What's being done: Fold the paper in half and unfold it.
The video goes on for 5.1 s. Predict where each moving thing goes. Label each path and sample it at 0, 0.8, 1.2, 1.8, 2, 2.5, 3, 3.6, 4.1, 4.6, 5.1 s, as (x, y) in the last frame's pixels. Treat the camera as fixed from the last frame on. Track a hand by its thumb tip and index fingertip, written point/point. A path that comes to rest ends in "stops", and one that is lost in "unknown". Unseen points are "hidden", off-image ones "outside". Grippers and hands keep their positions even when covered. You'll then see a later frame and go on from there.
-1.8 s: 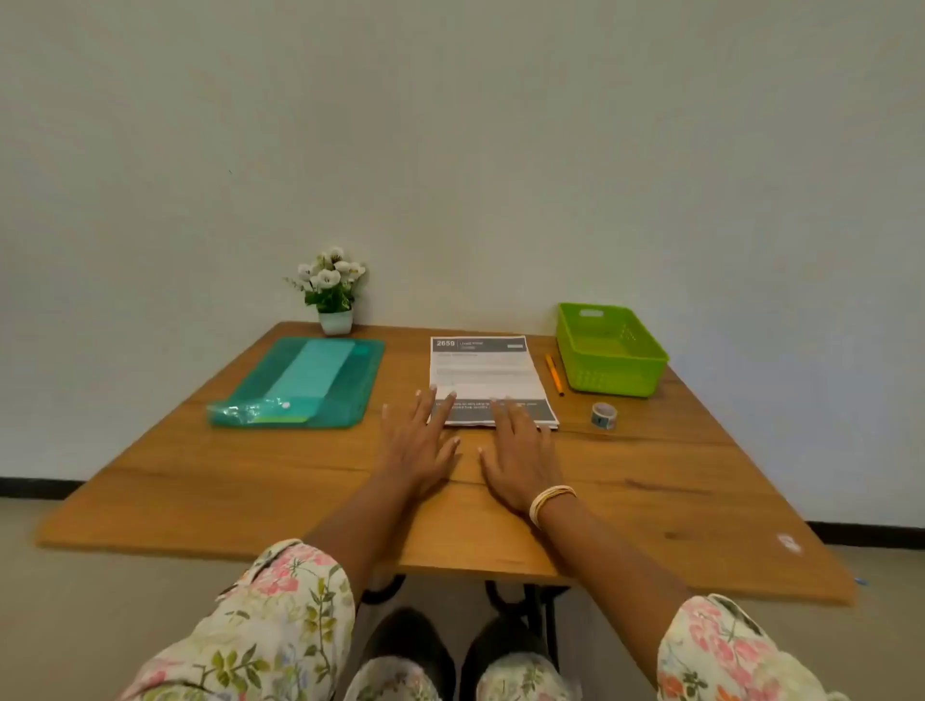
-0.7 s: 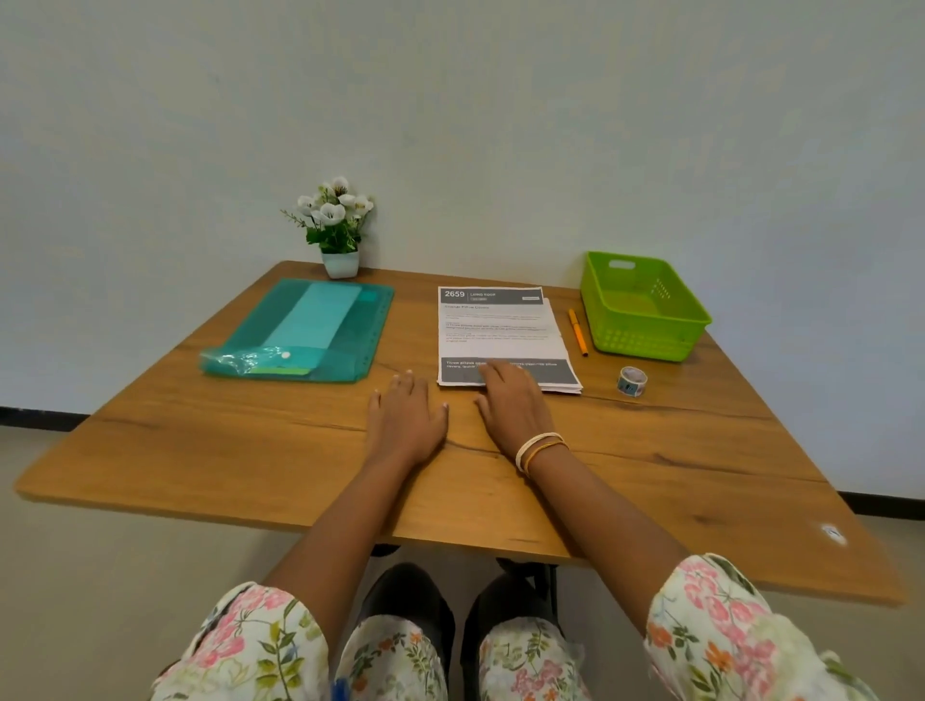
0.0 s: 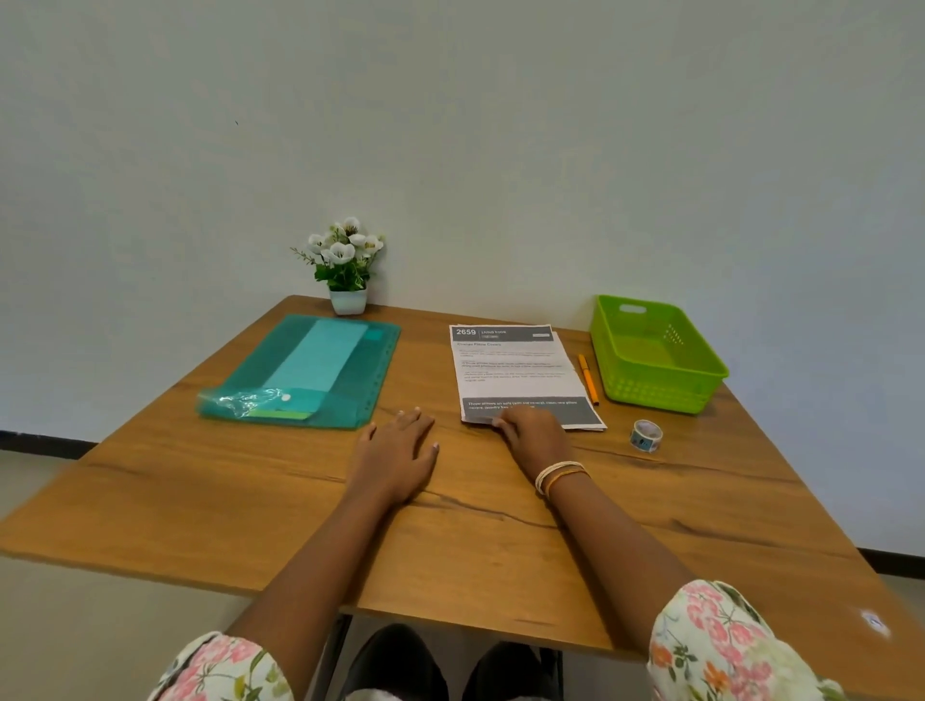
printed paper sheet with grey bands: (517, 374) (503, 464) (504, 485) (506, 504) (514, 503) (536, 499) (531, 497) (542, 501) (527, 508) (529, 496) (530, 499)
left hand: (435, 438)/(431, 409) (405, 452)/(393, 432) (390, 467)/(395, 452) (384, 459)/(391, 442) (390, 452)/(396, 422) (460, 510)/(430, 457) (445, 468)/(445, 461) (444, 447)/(458, 446) (496, 498)/(492, 475) (479, 492)/(480, 459) (471, 488)/(470, 454)
right hand: (499, 417)/(501, 421) (605, 505)/(596, 511) (577, 472)/(557, 465) (479, 534)/(480, 490) (474, 530)/(474, 491) (496, 517)/(491, 486) (486, 524)/(482, 489) (479, 519)/(475, 492) (511, 490)/(515, 471) (515, 492)/(519, 463) (486, 553)/(503, 510)

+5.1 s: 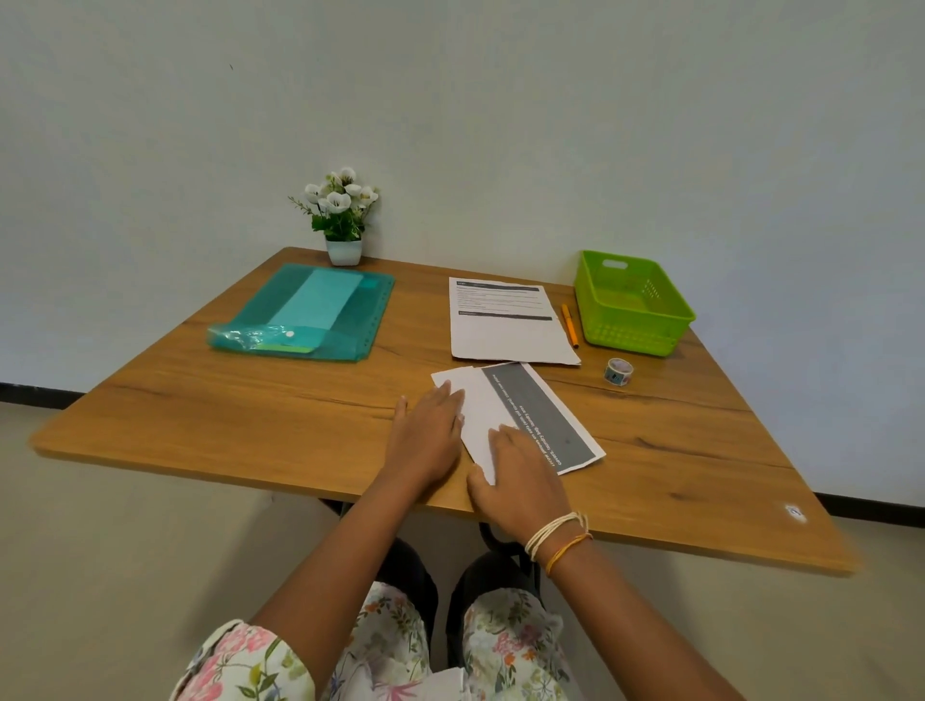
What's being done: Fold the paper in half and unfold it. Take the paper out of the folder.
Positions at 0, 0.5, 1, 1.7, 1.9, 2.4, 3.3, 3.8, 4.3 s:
printed paper sheet with grey bands: (512, 416) (482, 408) (482, 432) (480, 412) (480, 412) (480, 414) (533, 394) (527, 387) (527, 387)
teal plastic folder: (308, 312) (308, 312) (308, 312) (308, 312) (308, 312) (308, 312) (308, 312) (308, 312) (336, 315)
left hand: (460, 409)/(460, 382) (450, 394)/(436, 347) (467, 412)/(467, 391) (465, 414)/(463, 379) (457, 415)/(454, 379) (424, 415)/(419, 380) (399, 395)/(399, 376) (342, 368)/(326, 343) (344, 378)/(357, 366)
right hand: (472, 456)/(488, 424) (511, 419)/(503, 400) (541, 428)/(523, 413) (470, 418)/(474, 386) (489, 420)/(497, 387) (530, 428)/(544, 396) (447, 397)/(459, 368) (378, 360)/(383, 350) (353, 354)/(361, 331)

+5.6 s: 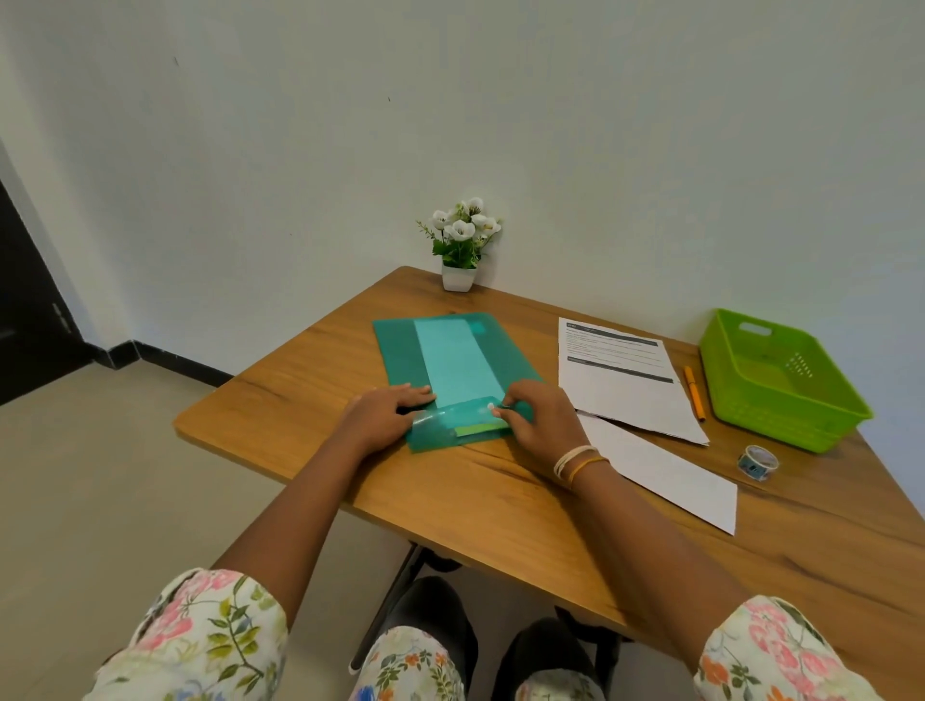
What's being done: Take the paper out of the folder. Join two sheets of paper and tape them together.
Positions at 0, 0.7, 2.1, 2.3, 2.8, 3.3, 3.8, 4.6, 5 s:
teal plastic folder: (455, 376) (462, 378) (456, 370) (453, 366) (460, 367) (443, 357) (410, 341) stops
white envelope: hidden (463, 370) (471, 393) (515, 378) (607, 297) (515, 386) (479, 387) (500, 423) (510, 413)
left hand: (424, 410)/(434, 389) (432, 415)/(430, 399) (428, 399)/(435, 396) (433, 399)/(435, 402) (448, 400)/(423, 368) (444, 415)/(451, 392) (435, 393)/(399, 363) (573, 480)/(553, 442) (573, 480)/(559, 436)
right hand: (497, 411)/(504, 411) (494, 430)/(504, 440) (502, 413)/(496, 395) (547, 366)/(543, 340) (714, 295)/(738, 252) (509, 450)/(500, 436) (515, 443)/(501, 431) (626, 461)/(600, 447) (619, 467)/(663, 441)

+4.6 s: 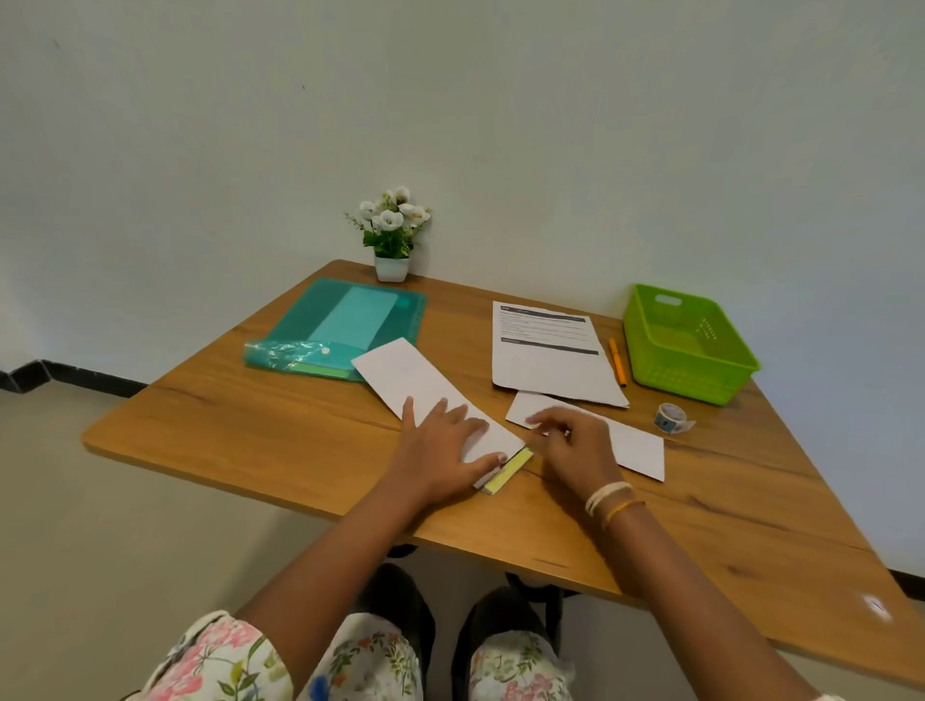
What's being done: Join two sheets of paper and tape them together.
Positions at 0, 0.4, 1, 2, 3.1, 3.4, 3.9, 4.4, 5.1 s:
printed paper sheet with grey bands: (607, 437) (579, 438) (584, 489) (571, 508) (513, 505) (507, 474) (489, 468) (475, 450) hidden
white envelope: (432, 405) (442, 395) stops
left hand: (502, 450)/(485, 418) (504, 451)/(491, 412) (492, 441)/(490, 429) (482, 436)/(479, 425) (481, 422)/(480, 417) (482, 427)/(483, 422) (476, 422)/(475, 415) (474, 418)/(476, 417) (470, 416)/(474, 420)
right hand: (551, 428)/(527, 418) (548, 435)/(588, 408) (558, 441)/(565, 445) (537, 461)/(568, 466) (500, 461)/(528, 460) (514, 454)/(529, 452) (523, 489)/(517, 452) (491, 445)/(497, 434) (504, 436)/(497, 417)

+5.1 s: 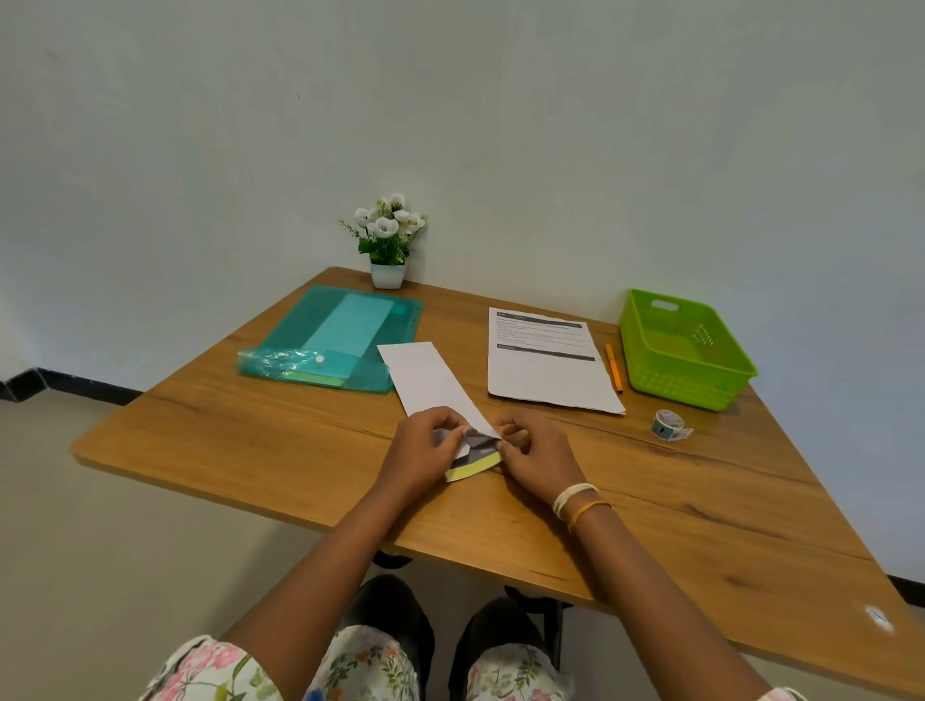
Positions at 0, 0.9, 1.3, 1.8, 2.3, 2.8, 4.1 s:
white envelope: (437, 400) (441, 402) (441, 403) (444, 400) (443, 402) (443, 404) (477, 402)
left hand: (465, 424)/(469, 428) (485, 468)/(480, 462) (474, 455)/(478, 443) (474, 457)/(481, 439) (462, 459)/(480, 433) (460, 461)/(477, 425) (388, 396)/(401, 390)
right hand: (500, 444)/(493, 425) (491, 457)/(490, 450) (504, 472)/(491, 455) (492, 454)/(491, 450) (477, 473)/(470, 461) (505, 459)/(503, 453) (574, 394)/(597, 399)

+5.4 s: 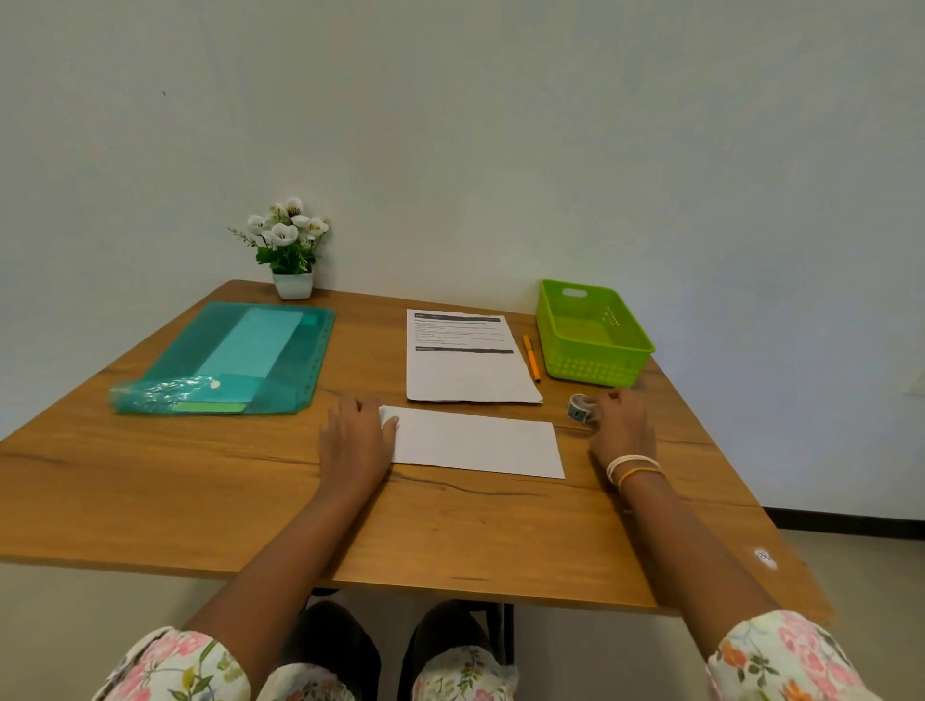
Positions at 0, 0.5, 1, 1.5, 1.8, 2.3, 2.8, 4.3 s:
white envelope: (473, 442) (431, 434) stops
small roll of sticker tape: (581, 409) (531, 404) (434, 442) (427, 445) (427, 448) (426, 453) (417, 434) (373, 382)
small piece of sticker tape: hidden hidden hidden hidden hidden (443, 455) (464, 436) (478, 424)
left hand: (391, 415)/(377, 403) (393, 411)/(383, 400) (432, 435)/(440, 411) (420, 434)/(429, 418) (423, 436)/(430, 421) (422, 441)/(432, 424) (401, 425)/(414, 408) (470, 413)/(475, 402)
right hand: (606, 427)/(596, 403) (527, 405)/(534, 412) (437, 436)/(432, 442) (446, 430)/(446, 417) (431, 435)/(432, 423) (442, 434)/(438, 437) (469, 420)/(470, 411) (481, 417)/(479, 415)

